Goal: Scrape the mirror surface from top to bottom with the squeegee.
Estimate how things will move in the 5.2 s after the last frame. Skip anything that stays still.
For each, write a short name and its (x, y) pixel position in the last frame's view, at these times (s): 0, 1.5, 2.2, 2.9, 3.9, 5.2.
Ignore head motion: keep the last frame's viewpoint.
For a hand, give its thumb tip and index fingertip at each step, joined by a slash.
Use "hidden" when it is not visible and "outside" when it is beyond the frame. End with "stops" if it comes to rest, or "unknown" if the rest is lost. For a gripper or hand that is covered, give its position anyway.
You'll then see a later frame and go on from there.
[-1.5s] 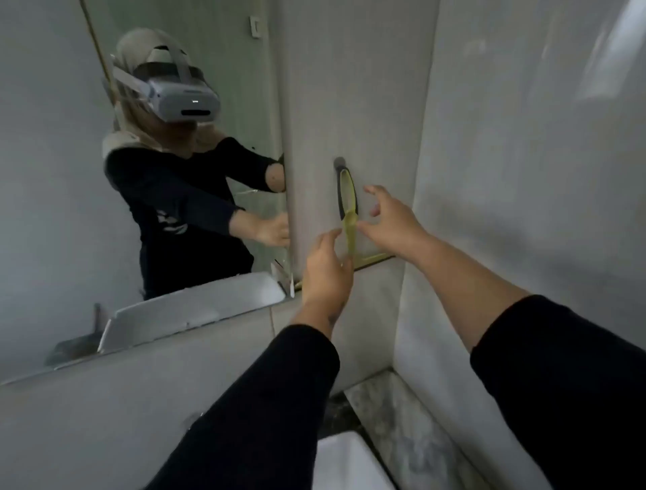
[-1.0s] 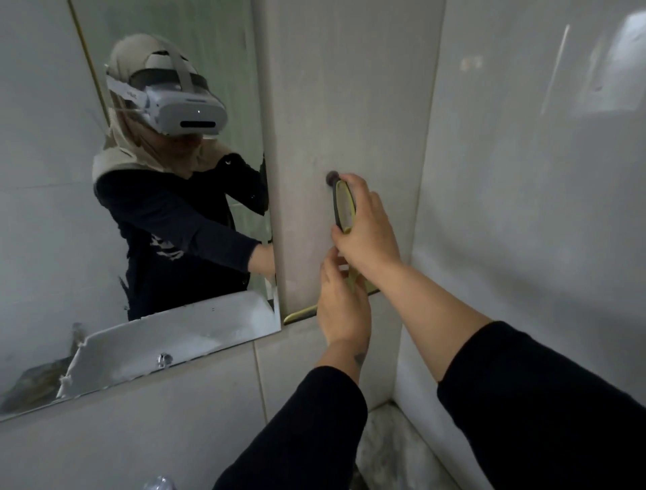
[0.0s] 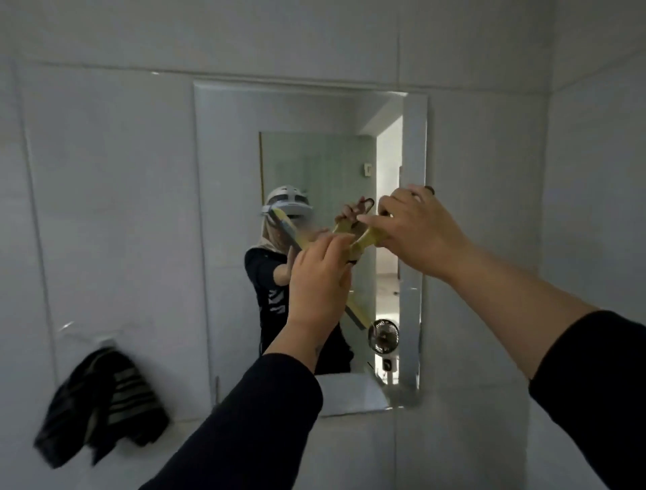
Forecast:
yellow-green squeegee: (353, 251) (296, 104) (413, 125) (355, 181) (305, 221) (371, 266)
left hand: (346, 267)/(350, 240) (271, 217)/(229, 181) (272, 220)/(229, 185) (263, 220)/(230, 188) (254, 234)/(242, 203) (264, 244)/(248, 214)
right hand: (387, 244)/(368, 222) (327, 105)/(297, 87) (434, 144)/(419, 112) (340, 200)/(360, 175) (335, 240)/(304, 210) (361, 294)/(370, 261)

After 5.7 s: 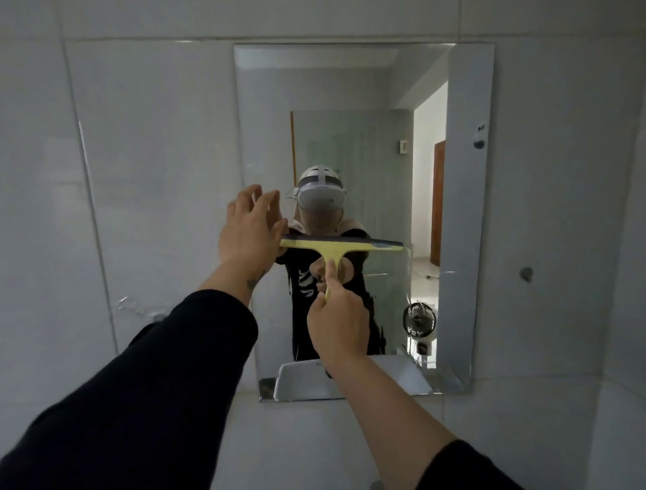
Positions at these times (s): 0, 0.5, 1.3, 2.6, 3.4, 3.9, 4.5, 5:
yellow-green squeegee: (331, 256) (358, 265) (460, 293) (323, 347) (417, 345) (450, 370) (354, 414) (341, 420)
left hand: (280, 219)/(272, 189) (300, 255)/(286, 212) (298, 263)/(284, 213) (277, 304)/(263, 244) (308, 328)/(304, 279) (311, 331)/(303, 280) (313, 329)/(303, 279) (312, 331)/(302, 285)
right hand: (326, 288)/(332, 251) (386, 290)/(355, 251) (462, 321)/(453, 286) (349, 379)/(328, 331) (445, 369)/(415, 330) (449, 398)/(443, 363) (344, 432)/(352, 397) (350, 446)/(339, 400)

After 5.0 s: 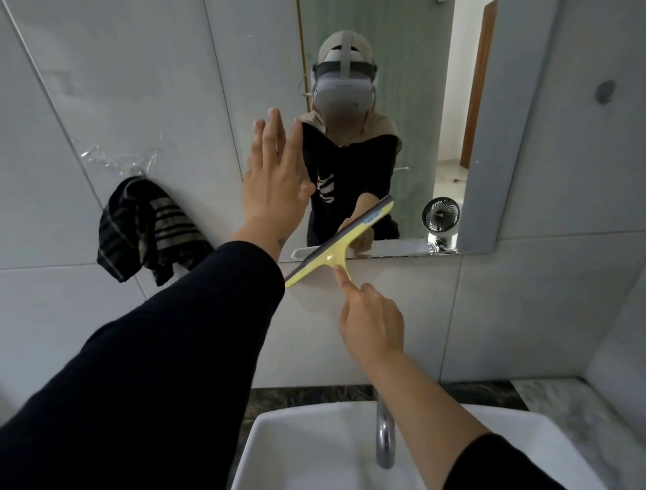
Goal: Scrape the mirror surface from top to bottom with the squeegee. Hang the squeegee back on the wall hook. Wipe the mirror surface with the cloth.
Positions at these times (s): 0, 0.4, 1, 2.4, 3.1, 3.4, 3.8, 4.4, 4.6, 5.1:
yellow-green squeegee: (338, 260) (396, 249) (438, 262) (640, 208) (606, 179) (600, 182) (596, 164) hidden hidden hidden
dark striped cloth: (146, 230) (146, 230) (146, 230) (146, 230) (146, 230) (146, 230) (146, 230) (146, 230) (148, 227) (141, 175)
left hand: (309, 181)/(292, 119) (351, 241)/(351, 186) (353, 243)/(350, 189) (535, 262)/(596, 220) (577, 260)/(587, 194) (548, 235)/(559, 199) (381, 194)/(390, 185) (127, 211)/(117, 187) (120, 214)/(105, 184) (95, 151)/(104, 101)
right hand: (353, 296)/(342, 253) (421, 299)/(394, 256) (446, 301)/(434, 265) (617, 191)/(622, 136) (579, 132)/(604, 97) (576, 149)/(605, 93) (419, 177)/(413, 159) (159, 197)/(154, 179) (132, 188)/(127, 158) (125, 113)/(105, 84)

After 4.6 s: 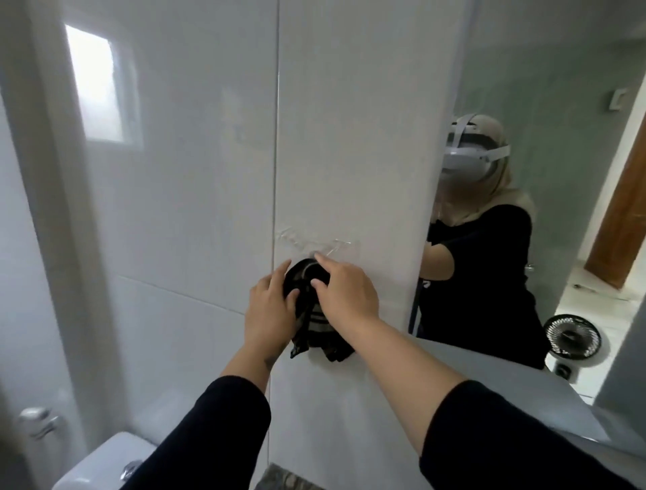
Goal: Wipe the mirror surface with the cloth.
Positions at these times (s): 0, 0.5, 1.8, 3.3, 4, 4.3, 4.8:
dark striped cloth: (311, 308) (335, 272) outside outside outside outside (468, 84)
left hand: (293, 289)/(288, 259) (306, 243)/(328, 204) (520, 133)/(456, 72) (538, 141)/(467, 69) (532, 143)/(467, 75) (524, 143)/(464, 75) (449, 215)/(390, 165)
right hand: (316, 275)/(317, 245) (345, 221)/(336, 194) outside outside outside outside (432, 80)/outside

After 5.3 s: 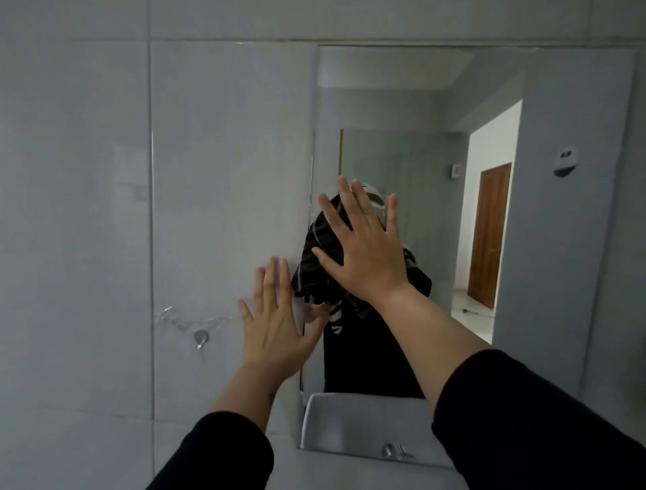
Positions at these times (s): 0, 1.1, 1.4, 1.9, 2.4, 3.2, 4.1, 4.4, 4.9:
dark striped cloth: (338, 253) (564, 295) (509, 344) (363, 321) (343, 397) (456, 402) (539, 429) (531, 478) (452, 466)
left hand: (327, 306)/(276, 259) (344, 315)/(307, 258) (346, 316)/(306, 260) (309, 373)/(279, 329) (322, 443)/(292, 384) (354, 450)/(298, 383) (353, 439)/(301, 385) (356, 439)/(301, 387) (336, 433)/(300, 387)
right hand: (317, 246)/(325, 192) (551, 268)/(597, 231) (495, 320)/(531, 280) (339, 321)/(341, 271) (320, 396)/(316, 348) (432, 405)/(438, 368) (527, 424)/(574, 403) (510, 474)/(551, 444) (426, 470)/(423, 433)

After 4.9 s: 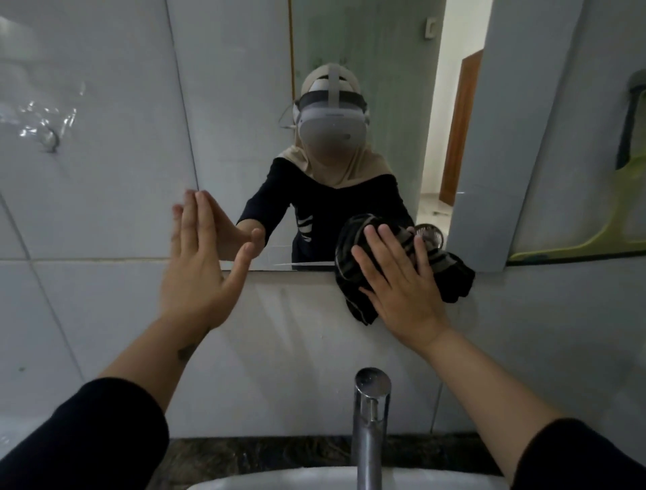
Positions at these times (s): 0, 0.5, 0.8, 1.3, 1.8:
dark striped cloth: (389, 268) (240, 256) (185, 227) (12, 188) (46, 209)
left hand: (250, 241)/(198, 192) (185, 276)/(174, 241) (130, 230)/(134, 217) outside outside/(22, 130)
right hand: (362, 280)/(357, 236) (236, 268)/(199, 241) (201, 245)/(148, 212) (38, 116)/(5, 91) (63, 149)/(57, 150)

